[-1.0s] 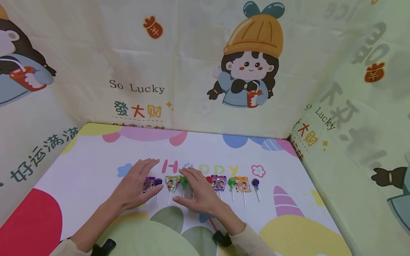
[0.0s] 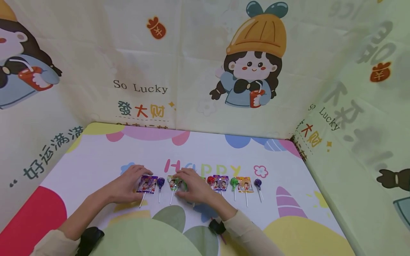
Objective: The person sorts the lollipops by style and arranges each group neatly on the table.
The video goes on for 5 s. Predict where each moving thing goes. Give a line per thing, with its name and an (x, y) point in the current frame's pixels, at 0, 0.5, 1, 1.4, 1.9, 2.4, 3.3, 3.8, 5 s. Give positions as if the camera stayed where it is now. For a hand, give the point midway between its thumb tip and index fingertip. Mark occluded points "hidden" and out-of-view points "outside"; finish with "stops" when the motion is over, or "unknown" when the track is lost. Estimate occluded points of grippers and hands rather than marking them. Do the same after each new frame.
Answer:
flat lollipop in purple wrapper: (147, 186) (147, 186) (148, 185) (148, 185) (149, 186) (148, 186) (148, 185) (150, 176) (153, 154)
left hand: (145, 187) (145, 189) (146, 189) (146, 189) (145, 190) (145, 190) (146, 190) (148, 181) (152, 156)

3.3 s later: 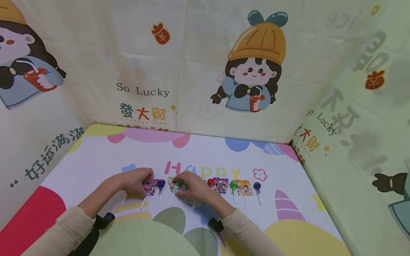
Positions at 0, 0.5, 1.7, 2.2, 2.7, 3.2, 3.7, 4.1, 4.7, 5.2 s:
flat lollipop in purple wrapper: (149, 188) (151, 178) (155, 156) stops
flat lollipop in green wrapper: (175, 186) (175, 186) (175, 186) (175, 186) (175, 186) (176, 184) (176, 185) (176, 183) (176, 178) (174, 171)
left hand: (147, 192) (150, 183) (153, 159) stops
right hand: (172, 190) (173, 190) (173, 190) (172, 190) (172, 190) (172, 190) (172, 189) (173, 188) (173, 180) (172, 173)

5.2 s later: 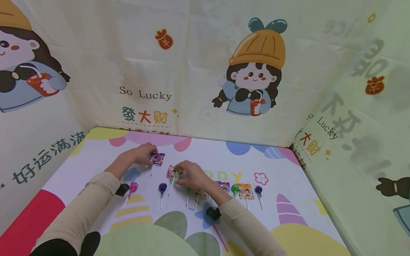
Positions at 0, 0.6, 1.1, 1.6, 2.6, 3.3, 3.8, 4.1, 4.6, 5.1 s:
flat lollipop in green wrapper: (176, 174) (173, 167) (172, 163) stops
right hand: (173, 177) (171, 169) (170, 165) (168, 163) (170, 162) (176, 167) (186, 173) (190, 178) (197, 185) (199, 191)

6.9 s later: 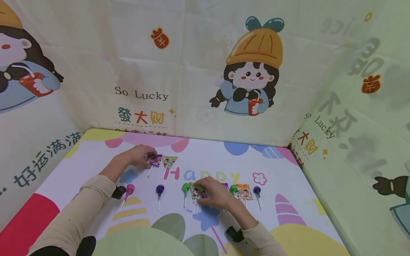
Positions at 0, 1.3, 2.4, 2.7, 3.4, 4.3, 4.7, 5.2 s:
flat lollipop in green wrapper: (198, 191) (198, 191) (197, 189) (198, 187) (198, 176) (189, 166) (187, 165) (185, 163)
right hand: (195, 196) (195, 194) (195, 193) (195, 192) (195, 178) (185, 169) (183, 167) (181, 166)

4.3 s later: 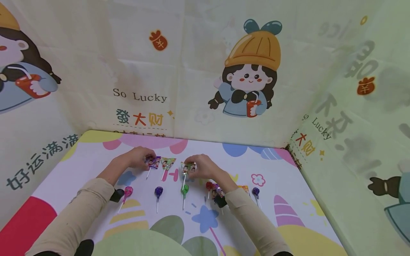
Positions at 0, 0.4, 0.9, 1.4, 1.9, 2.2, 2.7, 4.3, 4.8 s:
right hand: (184, 171) (182, 169) (180, 168) (180, 166) (181, 166) (181, 167) (181, 168) (189, 179) (193, 185)

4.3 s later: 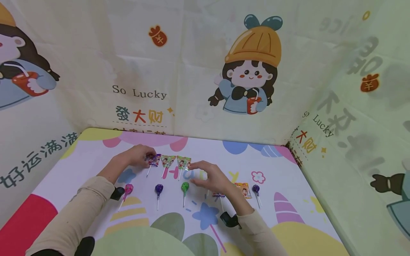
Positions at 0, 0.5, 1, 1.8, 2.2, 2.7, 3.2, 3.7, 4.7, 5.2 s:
flat lollipop in purple wrapper: (218, 194) (218, 194) (218, 194) (218, 194) (218, 194) (220, 188) (221, 188) (220, 188) (221, 187) (221, 182)
right hand: (189, 177) (193, 182) (197, 186) (207, 187) (213, 188) (217, 191) (219, 192) (219, 193) (218, 193) (221, 187)

